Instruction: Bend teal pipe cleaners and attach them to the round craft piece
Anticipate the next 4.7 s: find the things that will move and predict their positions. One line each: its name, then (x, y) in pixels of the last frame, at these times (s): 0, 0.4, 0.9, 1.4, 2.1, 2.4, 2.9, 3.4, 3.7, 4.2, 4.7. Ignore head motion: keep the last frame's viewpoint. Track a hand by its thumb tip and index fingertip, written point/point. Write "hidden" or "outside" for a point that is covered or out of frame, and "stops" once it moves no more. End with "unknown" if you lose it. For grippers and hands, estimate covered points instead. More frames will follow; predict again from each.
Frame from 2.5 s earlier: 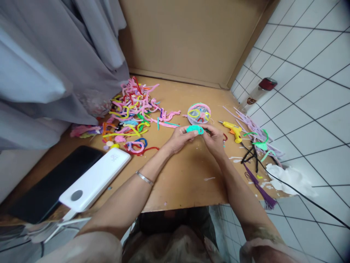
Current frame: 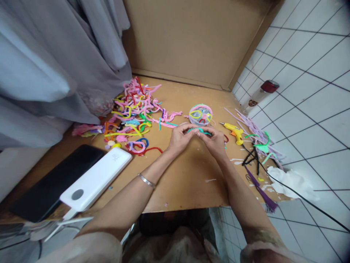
bent teal pipe cleaner piece: (199, 131) (198, 131) (196, 131) (196, 131) (195, 129) (193, 130) (190, 125) (188, 127) (190, 129) (198, 136) (199, 135)
left hand: (200, 130)/(199, 130) (198, 130)/(198, 131) (196, 127)/(195, 128) (197, 127)/(194, 129) (201, 130)/(198, 131) (201, 130)/(196, 134) (195, 124)/(191, 125) (195, 126)/(191, 131) (198, 129)/(192, 135) (206, 140)/(199, 142) (207, 139)/(200, 142)
right hand: (196, 132)/(195, 132) (195, 132)/(195, 132) (194, 133)/(195, 130) (193, 134)/(195, 132) (197, 132)/(198, 133) (195, 132)/(196, 135) (201, 130)/(197, 129) (196, 133)/(195, 137) (197, 132)/(196, 137) (201, 130)/(202, 132) (201, 129)/(204, 130)

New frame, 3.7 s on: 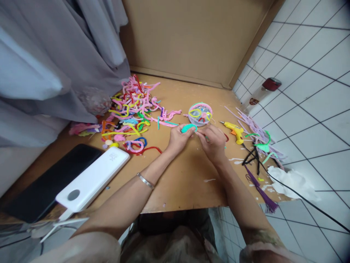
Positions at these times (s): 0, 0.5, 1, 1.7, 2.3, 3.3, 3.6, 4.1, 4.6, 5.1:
bent teal pipe cleaner piece: (189, 128) (197, 136) (198, 135) (196, 133) (197, 136) (194, 129) (192, 128) (193, 129) (197, 131) (195, 132)
left hand: (197, 128)/(191, 134) (205, 139)/(199, 142) (206, 138)/(199, 141) (203, 137)/(197, 140) (203, 140)/(195, 142) (202, 132)/(196, 135) (200, 130)/(194, 133) (201, 131)/(193, 129) (201, 130)/(197, 131) (202, 133)/(202, 129)
right hand: (196, 131)/(195, 136) (200, 129)/(201, 131) (200, 128)/(203, 129) (203, 127)/(198, 124) (202, 131)/(195, 132) (201, 131)/(194, 130) (199, 131)/(195, 130) (197, 133)/(196, 133) (199, 131)/(197, 133) (199, 132)/(199, 136)

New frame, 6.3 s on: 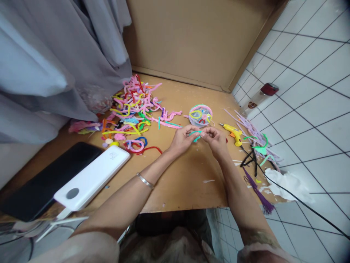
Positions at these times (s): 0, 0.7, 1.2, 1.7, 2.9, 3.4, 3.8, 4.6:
bent teal pipe cleaner piece: (196, 136) (193, 134) (196, 137) (195, 138) (194, 129) (192, 127) (198, 126) (198, 129)
left hand: (203, 134)/(199, 133) (193, 126)/(190, 133) (195, 130)/(195, 135) (193, 132)/(194, 135) (191, 122)/(193, 127) (193, 123)/(191, 126) (195, 125)/(193, 129) (197, 130)/(190, 136)

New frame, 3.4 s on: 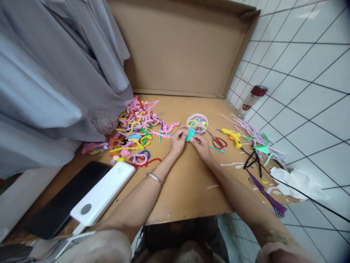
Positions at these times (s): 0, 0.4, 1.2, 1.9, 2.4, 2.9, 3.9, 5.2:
left hand: (190, 131)/(189, 134) (192, 132)/(191, 136) (195, 137)/(190, 144) (194, 134)/(192, 135) (193, 135)/(191, 138) (193, 136)/(192, 138) (192, 133)/(190, 136) (192, 132)/(189, 136)

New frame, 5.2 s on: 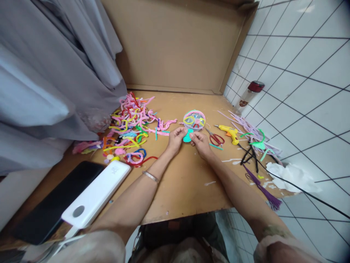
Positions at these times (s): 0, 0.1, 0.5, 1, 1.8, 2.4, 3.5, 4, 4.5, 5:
bent teal pipe cleaner piece: (188, 136) (189, 135) (191, 129) (190, 129) (192, 130) (191, 131) (194, 132) (194, 134) (189, 125) (191, 127)
left hand: (189, 130)/(186, 133) (188, 128)/(186, 133) (191, 131)/(187, 132) (191, 131)/(187, 133) (186, 132)/(186, 126) (188, 129)/(185, 132) (187, 126)/(189, 132) (195, 135)/(190, 138) (190, 128)/(186, 131) (193, 131)/(188, 135)
right hand: (189, 133)/(191, 141) (190, 133)/(191, 140) (199, 127)/(195, 135) (193, 130)/(193, 132) (194, 129)/(193, 131) (189, 133)/(191, 137) (196, 128)/(198, 132) (196, 129)/(199, 132) (189, 133)/(190, 135) (191, 133)/(192, 136)

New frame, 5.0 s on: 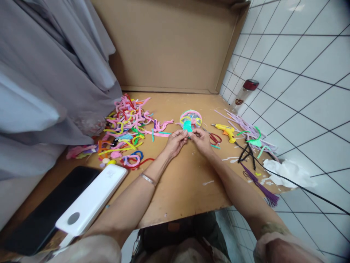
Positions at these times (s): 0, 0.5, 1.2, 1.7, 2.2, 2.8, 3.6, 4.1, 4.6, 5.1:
bent teal pipe cleaner piece: (188, 126) (184, 126) (186, 128) (187, 129) (186, 127) (183, 127) (181, 128) stops
yellow hot glue gun: (227, 131) (227, 131) (227, 131) (227, 131) (227, 131) (227, 131) (227, 129) (232, 117) (210, 117) (204, 119)
left hand: (189, 131)/(185, 135) (187, 129)/(184, 134) (189, 133)/(186, 136) (190, 132)/(187, 135) (189, 130)/(185, 134) (187, 130)/(183, 133) (185, 128)/(182, 131) (184, 127)/(180, 131) (181, 125)/(179, 127) (181, 126)/(179, 129)
right hand: (187, 133)/(189, 136) (185, 134)/(188, 137) (184, 136)/(190, 139) (187, 134)/(190, 137) (186, 133)/(189, 137) (197, 126)/(198, 131) (223, 131)/(231, 132) (229, 121)/(232, 123) (205, 123)/(211, 122) (201, 126)/(207, 124)

